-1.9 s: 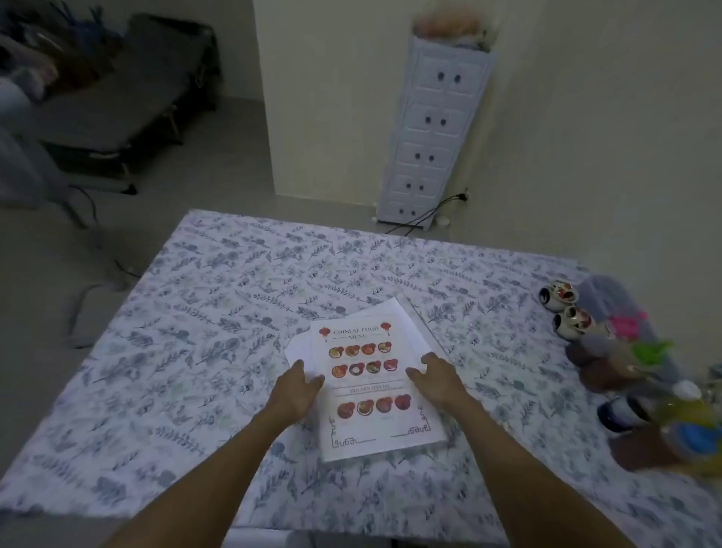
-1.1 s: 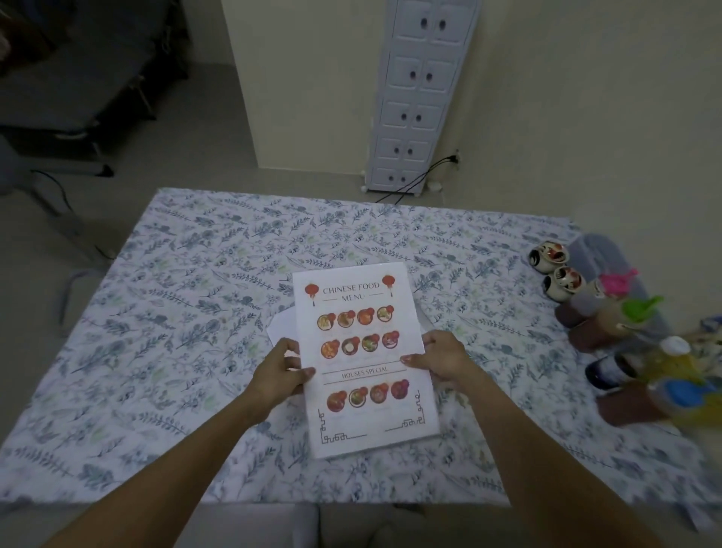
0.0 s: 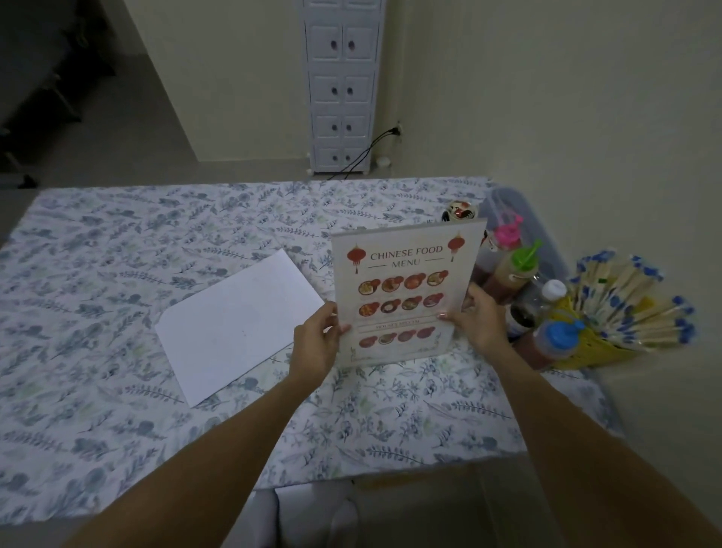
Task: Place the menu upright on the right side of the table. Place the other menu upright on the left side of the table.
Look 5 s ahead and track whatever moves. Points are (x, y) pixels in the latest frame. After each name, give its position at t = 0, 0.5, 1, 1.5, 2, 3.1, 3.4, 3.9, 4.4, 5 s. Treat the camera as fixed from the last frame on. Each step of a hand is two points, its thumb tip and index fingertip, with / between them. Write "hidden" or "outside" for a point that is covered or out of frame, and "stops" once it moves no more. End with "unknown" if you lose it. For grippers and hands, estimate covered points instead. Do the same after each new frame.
Thai food menu with white back: (239, 324) (239, 324) (239, 324) (239, 324) (239, 324) (279, 317) (276, 272) (211, 301) (189, 311) (146, 313)
left hand: (342, 322)/(349, 309) (335, 327)/(341, 320) (250, 335)/(261, 321) (195, 310)/(206, 279) (198, 315)/(204, 285) (145, 285)/(164, 274) (125, 258)/(136, 265) (57, 307)/(69, 318) (49, 335)/(63, 327) (176, 405)/(165, 352)
right hand: (439, 316)/(449, 291) (438, 325)/(461, 310) (333, 368)/(334, 348) (221, 360)/(260, 339) (210, 352)/(261, 342) (234, 326)/(242, 309) (239, 276)/(242, 291) (205, 291)/(199, 288) (212, 314)/(217, 324) (244, 394)/(284, 347)

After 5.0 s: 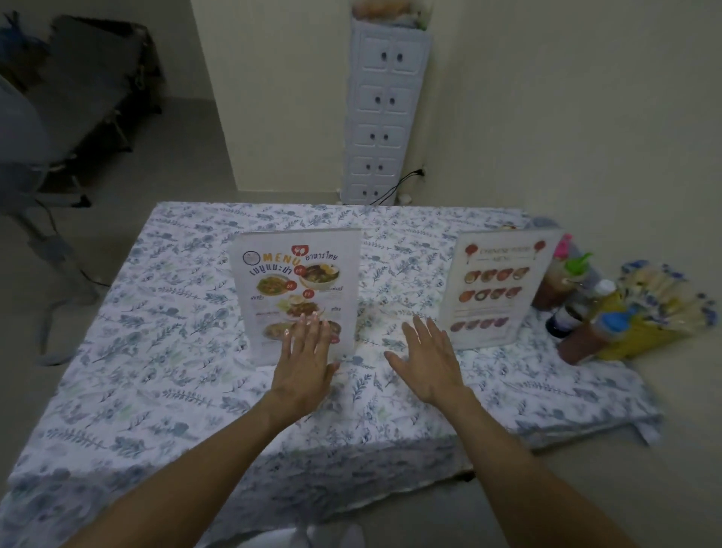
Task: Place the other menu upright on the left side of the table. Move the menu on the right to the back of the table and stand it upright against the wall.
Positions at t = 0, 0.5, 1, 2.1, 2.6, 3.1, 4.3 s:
Chinese food menu with red lanterns: (493, 289) (493, 289) (494, 289) (502, 168) (510, 170) (502, 182) (498, 189)
left hand: (342, 355)/(327, 317) (455, 346)/(436, 311) (470, 306)/(445, 295) (471, 175)/(476, 172) (483, 177)/(488, 174) (479, 186)/(477, 187) (488, 202)/(469, 185)
right hand: (393, 350)/(412, 320) (513, 348)/(532, 327) (526, 304)/(528, 296) (533, 179)/(534, 183) (535, 181)/(537, 184) (527, 189)/(529, 193) (529, 198)/(541, 188)

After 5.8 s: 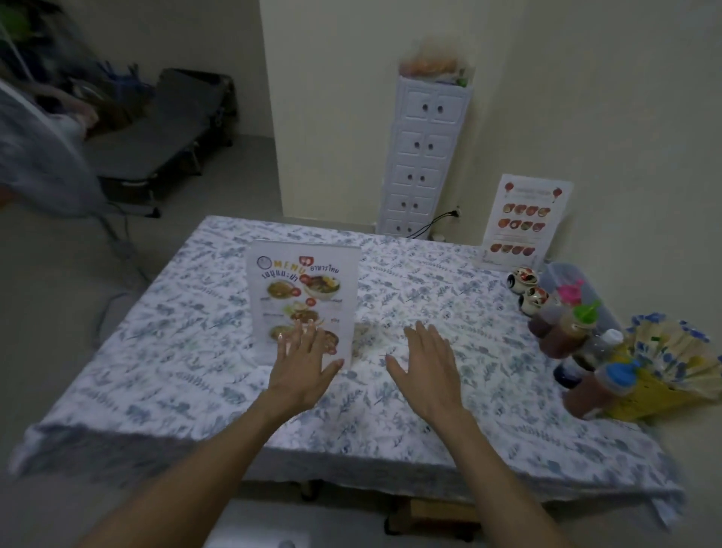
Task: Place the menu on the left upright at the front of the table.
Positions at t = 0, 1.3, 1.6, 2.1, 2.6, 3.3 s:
Thai food menu with white back: (302, 303) (280, 281) (243, 235) (230, 190) (235, 194) (234, 193)
left hand: (336, 355)/(314, 324) (228, 279)/(230, 286) (189, 226)/(193, 230) (189, 185)/(188, 185) (195, 190)/(196, 190) (194, 202)/(184, 190)
right hand: (385, 352)/(405, 323) (310, 282)/(314, 290) (265, 232)/(270, 240) (247, 193)/(254, 198) (249, 196)/(255, 200) (242, 211)/(263, 206)

